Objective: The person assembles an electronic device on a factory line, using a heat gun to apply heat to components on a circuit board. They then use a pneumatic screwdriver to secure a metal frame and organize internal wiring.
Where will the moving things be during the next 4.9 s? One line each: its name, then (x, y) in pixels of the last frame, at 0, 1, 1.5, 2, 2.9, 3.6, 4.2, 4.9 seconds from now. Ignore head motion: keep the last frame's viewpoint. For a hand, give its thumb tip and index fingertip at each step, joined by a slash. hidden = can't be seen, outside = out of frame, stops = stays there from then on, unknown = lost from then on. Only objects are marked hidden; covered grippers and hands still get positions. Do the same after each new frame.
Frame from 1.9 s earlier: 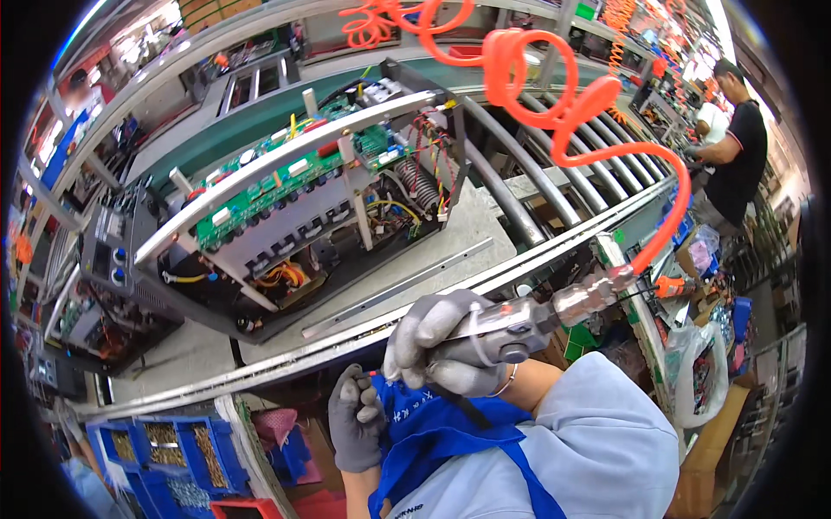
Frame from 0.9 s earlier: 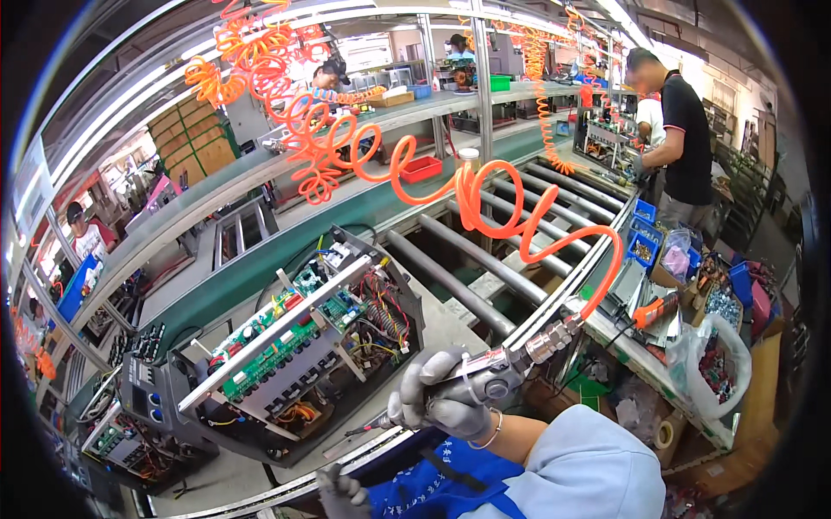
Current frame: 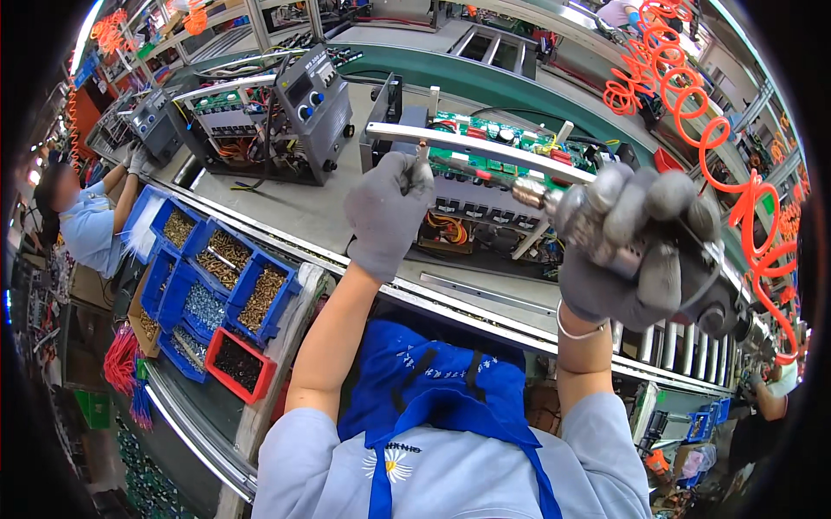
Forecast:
pneumatic screwdriver with orange hose: (649, 253) (536, 86) (384, 30) (364, 20) (622, 397) (654, 368) (715, 393) (766, 257)
left hand: (423, 175)/(414, 169) (392, 138)/(377, 144) (399, 147)/(387, 139) (403, 146)/(390, 142) (468, 324)/(480, 330) (506, 306)/(514, 316) (626, 268)/(621, 305) (621, 208)/(643, 193)
right hand: (660, 256)/(686, 190) (442, 78)/(433, 55) outside outside (615, 395)/(647, 354) (642, 372)/(662, 336) (720, 410)/(757, 376) (755, 231)/(762, 201)

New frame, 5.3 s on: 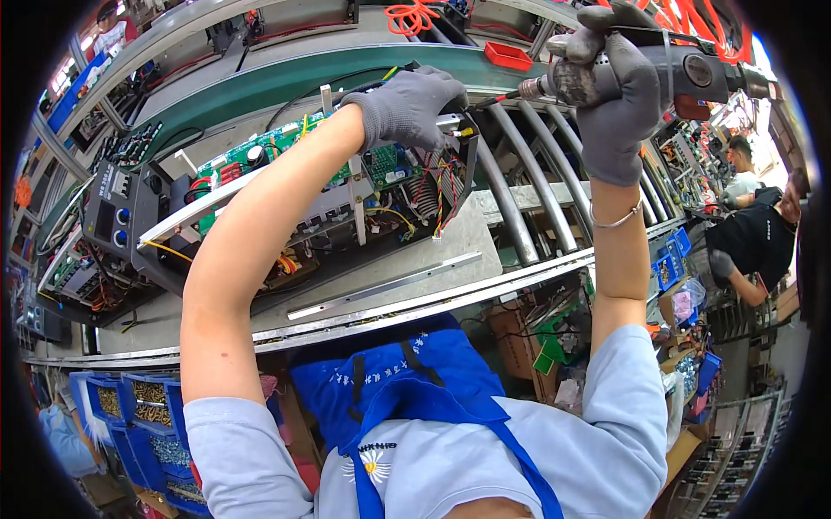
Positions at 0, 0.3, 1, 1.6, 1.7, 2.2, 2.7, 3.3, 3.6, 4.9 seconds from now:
pneumatic screwdriver with orange hose: (636, 78) (623, 56) (509, 27) (494, 26) (489, 26) (480, 29) (570, 212) (393, 364) (395, 353) (448, 345)
left hand: (435, 136)/(455, 101) (437, 132)/(453, 102) (436, 134)/(450, 101) (437, 136)/(450, 102) (436, 135)/(450, 101) (438, 134)/(455, 103) (491, 256)/(484, 196) (351, 361)/(348, 333) (202, 455)/(196, 456) (148, 448)/(149, 442)
right hand: (622, 47)/(608, 10) (602, 35)/(582, 18) outside outside outside outside (487, 206)/(475, 141) (399, 375)/(387, 365) (397, 361)/(393, 358) (484, 357)/(414, 326)

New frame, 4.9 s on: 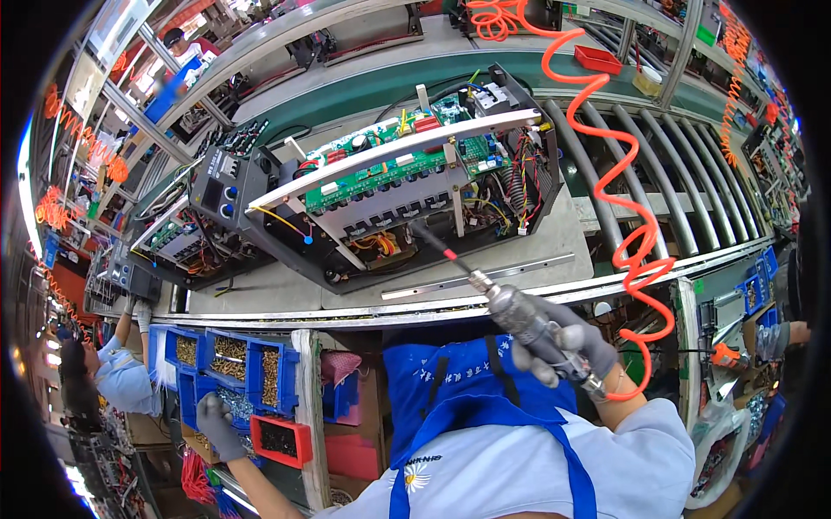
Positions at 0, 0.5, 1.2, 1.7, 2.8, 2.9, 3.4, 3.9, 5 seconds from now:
pneumatic screwdriver with orange hose: (532, 327) (540, 289) (541, 273) (518, 286) (515, 285) (509, 301) (391, 323) (385, 310) (423, 319)
left hand: (213, 397)/(217, 393) (330, 237)/(345, 220) (442, 131)/(447, 124) (442, 127)/(446, 122) (412, 71)/(427, 86) (356, 65)/(376, 71) (273, 154)/(283, 137) (294, 182)/(304, 169) (379, 152)/(393, 134)
right hand: (564, 338)/(504, 309) (547, 301)/(528, 241) (555, 282)/(528, 239) (555, 265)/(502, 270) (546, 259)/(499, 276) (535, 281)/(488, 278) (380, 326)/(370, 274) (368, 317)/(366, 266) (450, 284)/(395, 290)

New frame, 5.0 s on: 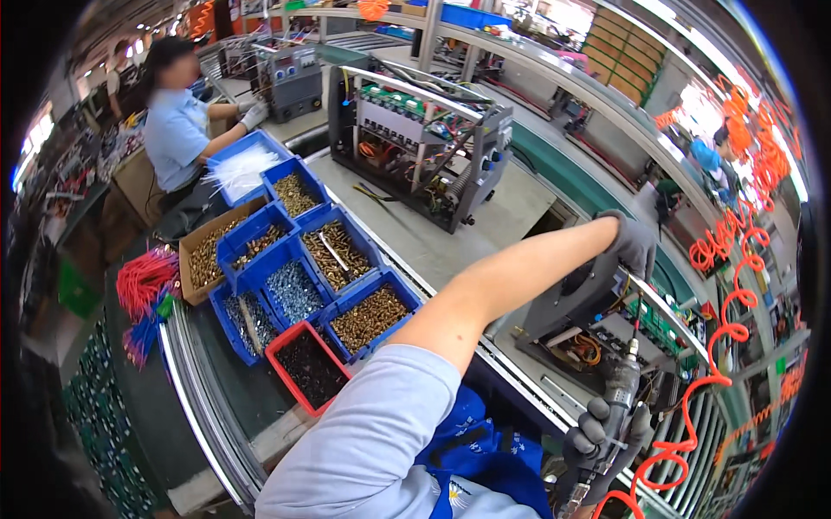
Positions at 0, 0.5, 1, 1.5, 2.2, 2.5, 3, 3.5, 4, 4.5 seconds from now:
pneumatic screwdriver with orange hose: (610, 415) (617, 409) (616, 405) (614, 401) (617, 407) (608, 413) (618, 506) (616, 510) (616, 502) (641, 495)
left hand: (634, 282)/(644, 279) (634, 269)/(644, 275) (633, 270)/(644, 273) (634, 272)/(644, 275) (639, 268)/(646, 267) (646, 258)/(643, 250) (634, 236)/(624, 238) (589, 189)/(575, 190) (603, 195)/(601, 194) (549, 387)/(562, 384)

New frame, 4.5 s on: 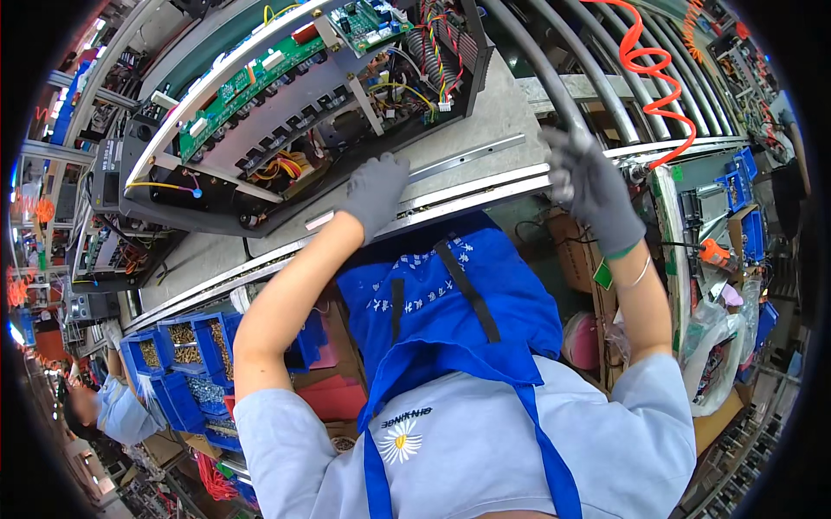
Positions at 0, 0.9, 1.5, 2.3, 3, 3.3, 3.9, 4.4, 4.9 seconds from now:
open welding machine chassis with circuit board: (292, 119) (299, 99) (344, 58) (356, 60) (341, 48) (270, 67) (271, 84) (286, 91) (281, 118)
long silver metal strip: (415, 176) (172, 119) (205, 53) (302, 183) (249, 151) (181, 225) (205, 224) (176, 238) (199, 267)
left hand: (386, 193)/(395, 172) (203, 98)/(225, 110) (220, 28)/(229, 38) (364, 190)/(325, 164) (276, 142)/(259, 137) (182, 194)/(182, 199) (259, 202)/(217, 218) (198, 223)/(180, 221) (175, 224)/(169, 216)
right hand: (577, 132)/(544, 133) outside outside (520, 91)/(499, 65) (414, 81)/(425, 78) (262, 232)/(271, 173) outside (424, 19)/(430, 10) (516, 69)/(512, 75)

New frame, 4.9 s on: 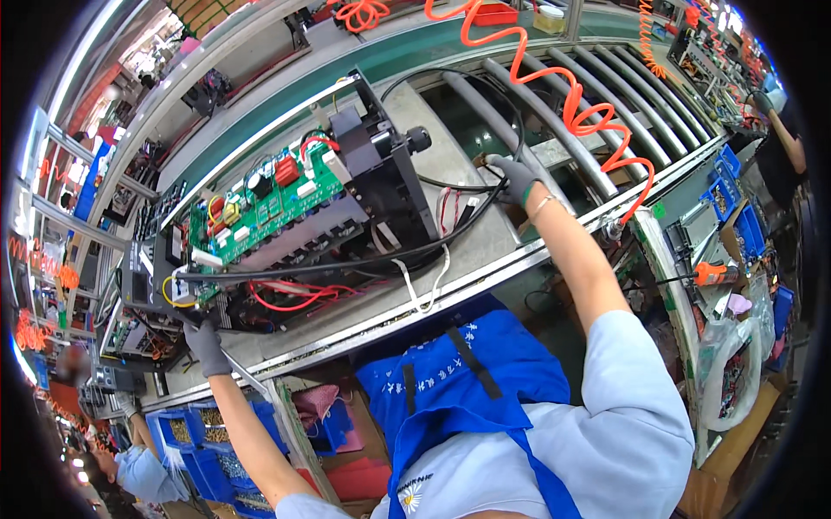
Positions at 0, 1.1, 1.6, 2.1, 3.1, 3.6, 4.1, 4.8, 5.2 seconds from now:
open welding machine chassis with circuit board: (292, 227) (317, 225) (311, 222) (302, 216) (296, 202) (294, 204) (290, 201) (282, 206) (292, 206)
long silver metal strip: (227, 357) (246, 376) (239, 376) (192, 316) (206, 311) (336, 357) (366, 296) stops
thick black power cable: (364, 262) (364, 262) (364, 262) (364, 262) (364, 262) (364, 262) (364, 262) (320, 332) (326, 339)
left hand: (204, 317)/(197, 309) (211, 313)/(201, 304) (212, 318)/(201, 305) (209, 310)/(194, 297) (228, 313)/(214, 312) (345, 360)/(336, 348) (378, 237)/(372, 210) (331, 329)/(324, 309) (337, 339)/(330, 323)
right hand: (493, 155)/(492, 160) (423, 135)/(425, 129) (389, 153)/(388, 141) (416, 155)/(429, 109) (383, 80)/(396, 64) (383, 84)/(389, 63) (388, 88)/(396, 64) (385, 95)/(397, 76) (383, 101)/(396, 67)

